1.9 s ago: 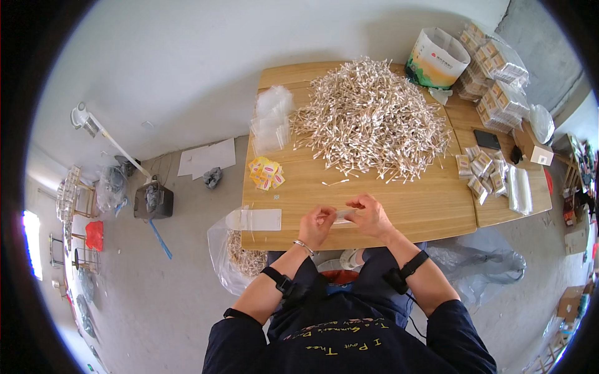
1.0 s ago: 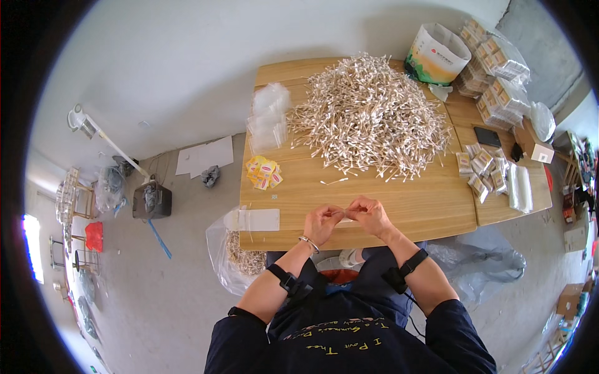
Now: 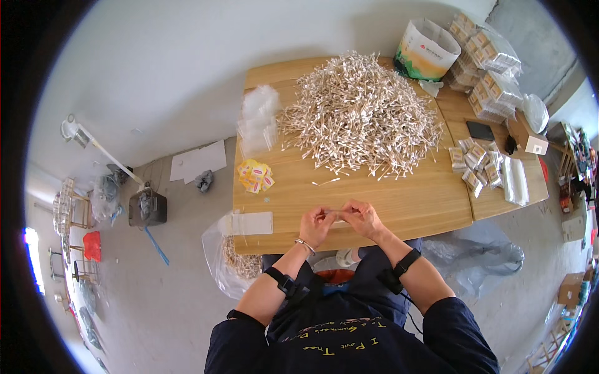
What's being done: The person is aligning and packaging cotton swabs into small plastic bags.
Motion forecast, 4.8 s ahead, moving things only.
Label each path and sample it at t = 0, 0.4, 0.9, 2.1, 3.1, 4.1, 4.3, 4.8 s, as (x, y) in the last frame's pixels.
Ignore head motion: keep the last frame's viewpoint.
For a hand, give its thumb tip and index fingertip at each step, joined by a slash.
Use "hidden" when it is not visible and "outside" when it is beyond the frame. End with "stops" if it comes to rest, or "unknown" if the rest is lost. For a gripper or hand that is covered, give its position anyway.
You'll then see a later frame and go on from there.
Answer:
filled cotton swab packet: (339, 219) (337, 220) (342, 217) (475, 182) stops
small empty clear plastic bag: hidden hidden hidden hidden (265, 145) (267, 188) (256, 192) (244, 212)
left hand: (333, 214)/(333, 212) (328, 220)/(333, 215) (317, 218)/(319, 201) (299, 221)/(298, 213) (309, 228)/(306, 223) (268, 197)/(271, 198) (252, 203)/(254, 202) (245, 217)/(244, 215)
right hand: (340, 216)/(342, 213) (349, 217)/(343, 210) (351, 199)/(349, 204) (457, 189)/(452, 190) (273, 153)/(266, 138) (285, 197)/(285, 199) (272, 197)/(275, 202) (245, 208)/(254, 213)

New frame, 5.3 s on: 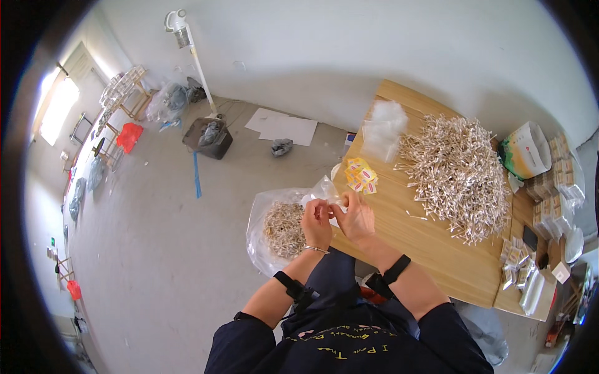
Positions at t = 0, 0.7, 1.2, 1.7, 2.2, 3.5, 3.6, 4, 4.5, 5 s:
small empty clear plastic bag: (329, 202) (311, 200) (303, 194) (306, 205) (310, 205) (313, 201) stops
small bunch of cotton swabs: hidden hidden hidden hidden hidden hidden (460, 233) (436, 225) (434, 221) (417, 224)
left hand: (326, 204)/(324, 203) (306, 207)/(302, 206) (289, 204)/(290, 206) (299, 211)/(294, 212) (306, 214)/(295, 213) (372, 248)/(378, 218) (379, 256)/(388, 223) unknown
right hand: (336, 205)/(344, 204) (319, 216)/(320, 214) (309, 192)/(311, 192) (315, 201)/(314, 200) (317, 198)/(318, 197) (456, 237)/(473, 231) (452, 236)/(470, 228) (419, 233)/(432, 226) (430, 231)/(434, 216) (411, 239)/(418, 222)

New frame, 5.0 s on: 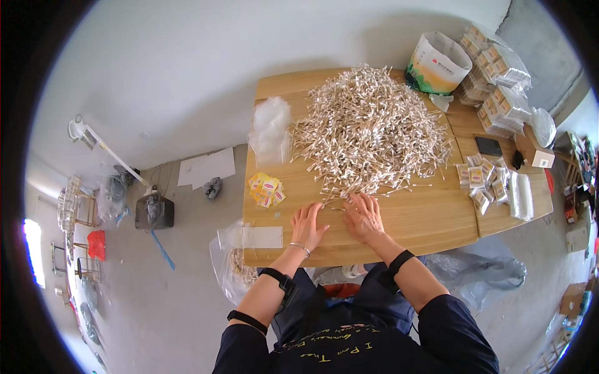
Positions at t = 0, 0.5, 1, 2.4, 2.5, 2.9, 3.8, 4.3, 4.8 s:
small bunch of cotton swabs: (346, 202) (339, 207) (340, 215) (341, 228) (341, 228) (333, 221) (335, 221) (336, 220) (332, 224)
left hand: (327, 230)/(321, 206) (331, 213)/(332, 211) (329, 202)/(325, 192) (332, 231)/(332, 227) (332, 231)/(332, 227) (322, 220)/(318, 212) (333, 229)/(331, 213) (329, 227)/(327, 216) (328, 230)/(327, 216)
right hand: (349, 219)/(346, 200) (349, 216)/(347, 198) (369, 208)/(371, 196) (357, 195)/(357, 191) (354, 198)/(354, 194) (346, 218)/(344, 212) (364, 220)/(365, 207) (358, 225)/(357, 221) (340, 228)/(338, 220)

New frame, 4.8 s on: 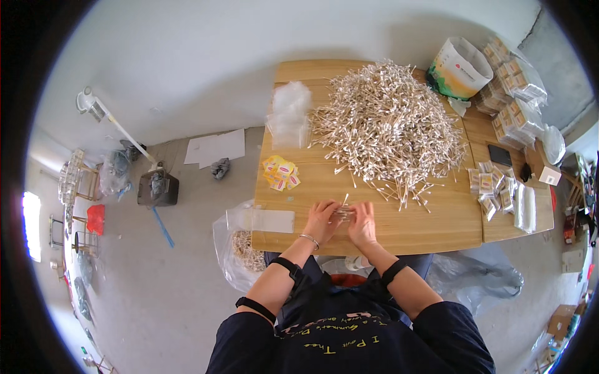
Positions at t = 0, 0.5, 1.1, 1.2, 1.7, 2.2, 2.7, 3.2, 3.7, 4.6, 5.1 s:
small bunch of cotton swabs: (343, 213) (338, 213) (329, 214) (328, 216) (331, 215) (336, 214) (329, 212) (331, 212) stops
left hand: (339, 219)/(340, 205) (336, 222)/(334, 202) (324, 222)/(323, 198) (322, 222)/(322, 198) (316, 216)/(317, 198) (334, 225)/(323, 198) (317, 233)/(311, 207) (320, 234)/(311, 208) (317, 229)/(313, 211) (322, 217)/(322, 215) (321, 214)/(322, 210)
right hand: (352, 218)/(350, 210) (349, 209)/(347, 194) (328, 225)/(338, 199) (329, 225)/(339, 200) (325, 236)/(327, 209) (348, 222)/(350, 201) (329, 239)/(330, 210) unknown

